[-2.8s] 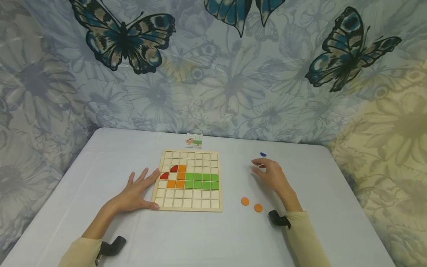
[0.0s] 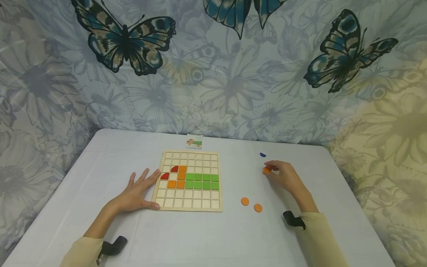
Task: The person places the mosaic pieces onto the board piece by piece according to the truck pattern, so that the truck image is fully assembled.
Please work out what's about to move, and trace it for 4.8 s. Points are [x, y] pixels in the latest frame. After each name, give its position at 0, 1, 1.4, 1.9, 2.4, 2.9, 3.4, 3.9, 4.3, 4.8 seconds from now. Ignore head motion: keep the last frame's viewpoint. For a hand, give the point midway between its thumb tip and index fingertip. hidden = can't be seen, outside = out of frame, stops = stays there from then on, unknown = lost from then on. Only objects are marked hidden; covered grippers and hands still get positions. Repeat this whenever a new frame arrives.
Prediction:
orange square tile: [267, 171] [248, 171] [241, 171] [232, 170] [221, 171] [209, 171] [197, 171] [187, 173] [177, 178] [167, 182]
right hand: [273, 170] [254, 171] [246, 172] [236, 170] [225, 172] [211, 173] [200, 172] [190, 174] [179, 178] [169, 183]

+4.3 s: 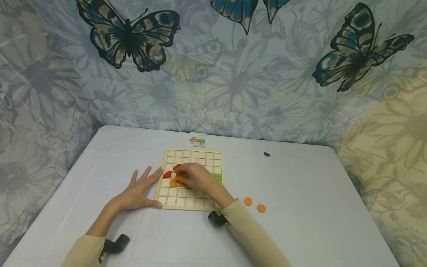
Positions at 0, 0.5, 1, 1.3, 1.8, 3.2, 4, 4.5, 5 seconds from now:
orange square tile: [179, 177] [169, 181] [165, 181] stops
right hand: [182, 177] [172, 182] [168, 182] [168, 182] [168, 182] [227, 165] [259, 157] [272, 153] [273, 155]

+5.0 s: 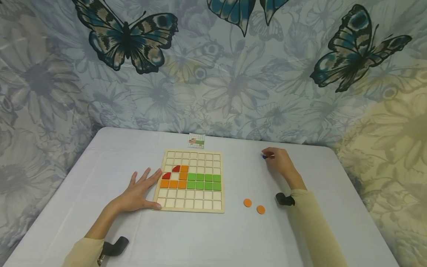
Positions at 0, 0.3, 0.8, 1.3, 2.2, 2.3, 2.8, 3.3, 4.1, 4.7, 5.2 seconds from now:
blue semicircle tile: [265, 156] [266, 158] [266, 161] [265, 162] [261, 162] [260, 163] [251, 162] [244, 164] [232, 164] [221, 165] [208, 167]
right hand: [272, 156] [272, 157] [274, 160] [270, 161] [267, 161] [265, 162] [257, 162] [249, 164] [237, 164] [225, 165] [212, 167]

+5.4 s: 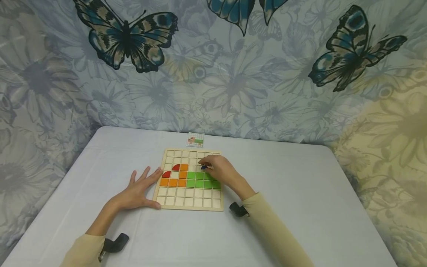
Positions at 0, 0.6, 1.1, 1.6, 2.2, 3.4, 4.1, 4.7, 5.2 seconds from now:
blue semicircle tile: [204, 167] [193, 170] [181, 173] [173, 176] stops
right hand: [207, 167] [196, 170] [183, 173] [176, 175] [175, 176] [203, 175] [234, 181] [248, 195] [250, 200]

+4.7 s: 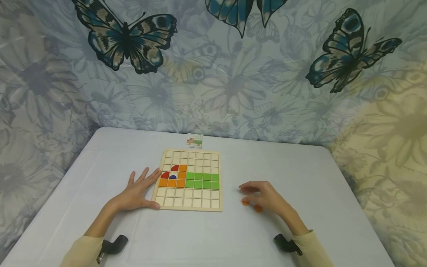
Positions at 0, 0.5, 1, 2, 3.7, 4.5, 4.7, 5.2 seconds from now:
orange round tile: [245, 202] [245, 201] [241, 199] [224, 187] [188, 187] [175, 189] [172, 190] [171, 191]
right hand: [246, 195] [248, 201] [244, 198] [226, 187] [190, 188] [175, 189] [172, 190] [171, 191]

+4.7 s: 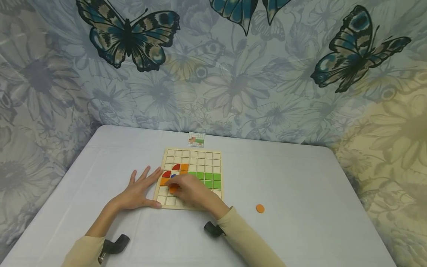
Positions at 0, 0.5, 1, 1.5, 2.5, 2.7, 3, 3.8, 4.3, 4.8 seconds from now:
orange round tile: [260, 208] [260, 208] [260, 208] [260, 208] [260, 208] [260, 208] [260, 208] [260, 208] [260, 204] [242, 198]
right hand: [174, 189] [173, 191] [175, 192] [188, 190] [225, 189] [233, 190] [245, 191] [264, 205] [262, 205] [245, 198]

